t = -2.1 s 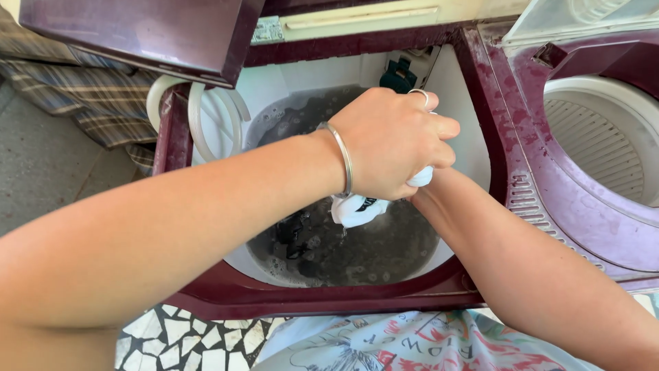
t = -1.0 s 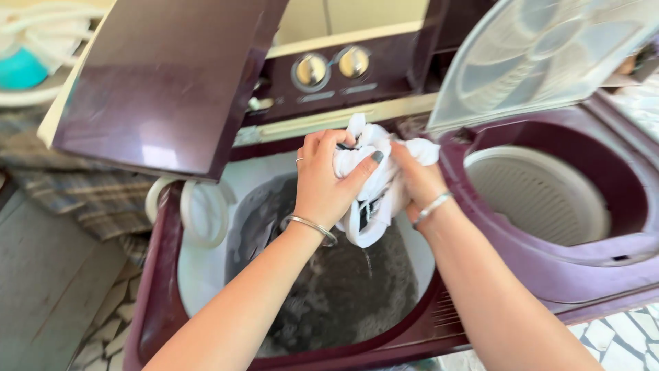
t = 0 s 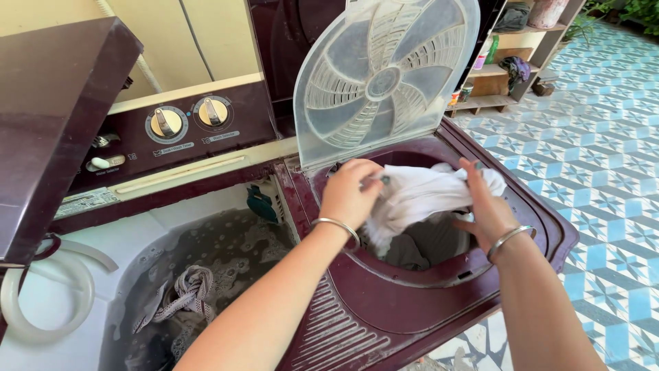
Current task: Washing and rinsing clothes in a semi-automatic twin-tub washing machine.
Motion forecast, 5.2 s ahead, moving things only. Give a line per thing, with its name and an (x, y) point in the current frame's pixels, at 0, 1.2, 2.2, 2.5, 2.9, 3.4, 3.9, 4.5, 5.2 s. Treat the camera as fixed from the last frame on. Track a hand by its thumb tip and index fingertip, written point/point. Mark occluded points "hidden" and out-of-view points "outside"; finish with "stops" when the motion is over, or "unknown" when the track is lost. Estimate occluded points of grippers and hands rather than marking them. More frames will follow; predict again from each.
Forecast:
white garment with black print: (424, 196) (422, 153) (351, 245) hidden hidden hidden hidden hidden hidden
white cloth with maroon dotted stripes: (188, 293) (188, 293) (188, 293) (189, 279) (212, 280) (190, 275) (98, 271) (199, 280) (178, 257)
left hand: (384, 189)/(383, 178) (373, 122)/(372, 113) (172, 263)/(181, 254) (177, 271)/(186, 265) (206, 263)/(189, 258) (181, 243)/(179, 251) (96, 223)/(94, 236) (191, 257)/(185, 243) (168, 240)/(174, 241)
right hand: (478, 163)/(461, 162) (490, 142)/(488, 117) (207, 292)/(196, 286) (230, 316)/(221, 305) (229, 292)/(225, 280) (226, 287)/(223, 269) (207, 297)/(196, 264) (211, 235)/(217, 241) (202, 252)/(209, 246)

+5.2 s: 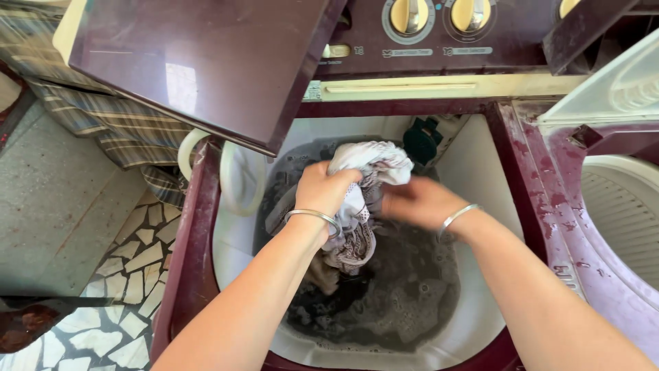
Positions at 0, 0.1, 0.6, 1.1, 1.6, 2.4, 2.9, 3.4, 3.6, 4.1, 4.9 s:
white cloth with maroon dotted stripes: (358, 196) (354, 189) (348, 181) (393, 189) (361, 206) (345, 211) (345, 239) (326, 215) (317, 212) (332, 235) (329, 241)
grey and pink plaid garment: hidden hidden hidden hidden hidden (395, 217) (395, 217) (395, 217) (385, 202) (389, 190) (395, 203)
left hand: (357, 175)/(358, 176) (353, 164)/(353, 163) (350, 156)/(349, 147) (311, 166)/(309, 173) (349, 139)/(358, 150) (354, 168)/(342, 168) (373, 211)/(363, 202) (374, 209)/(369, 206) (377, 189)/(377, 193) (369, 165)/(368, 157) (365, 179)/(362, 188)
right hand: (385, 197)/(379, 188) (376, 234)/(377, 212) (367, 214)/(365, 219) (523, 130)/(504, 129) (437, 212)/(430, 192) (435, 143)/(430, 150) (405, 164)/(400, 162) (388, 206)/(387, 180) (382, 213)/(399, 209) (393, 182)/(396, 180) (423, 159)/(417, 165)

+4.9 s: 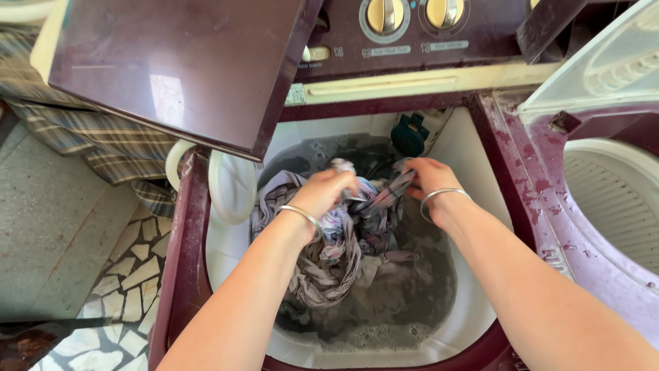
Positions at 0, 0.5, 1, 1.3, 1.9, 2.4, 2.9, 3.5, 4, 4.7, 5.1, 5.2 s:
white cloth with maroon dotted stripes: (321, 247) (321, 243) (317, 244) (315, 239) (321, 237) (313, 212) (312, 203) (344, 222) (340, 242) (392, 188) (340, 237) (322, 246)
grey and pink plaid garment: (383, 208) (399, 205) (378, 228) (385, 223) (419, 218) (428, 213) (442, 198) (447, 209) (443, 271) stops
left hand: (355, 185)/(352, 194) (320, 167)/(315, 180) (352, 146)/(358, 165) (352, 148)/(356, 167) (340, 158)/(327, 172) (394, 233)/(386, 226) (367, 213)/(355, 212) (333, 190)/(328, 196) (391, 159)/(385, 150) (333, 208)/(334, 219) (308, 163)/(301, 158) (320, 177)/(309, 165)
right hand: (411, 164)/(405, 169) (464, 131)/(465, 136) (380, 195)/(372, 184) (395, 171)/(392, 173) (440, 138)/(438, 150) (431, 137)/(429, 147) (412, 141)/(417, 143) (469, 119)/(476, 122) (368, 211)/(354, 182) (440, 128)/(427, 129) (420, 255)/(392, 221) (406, 228)/(382, 202)

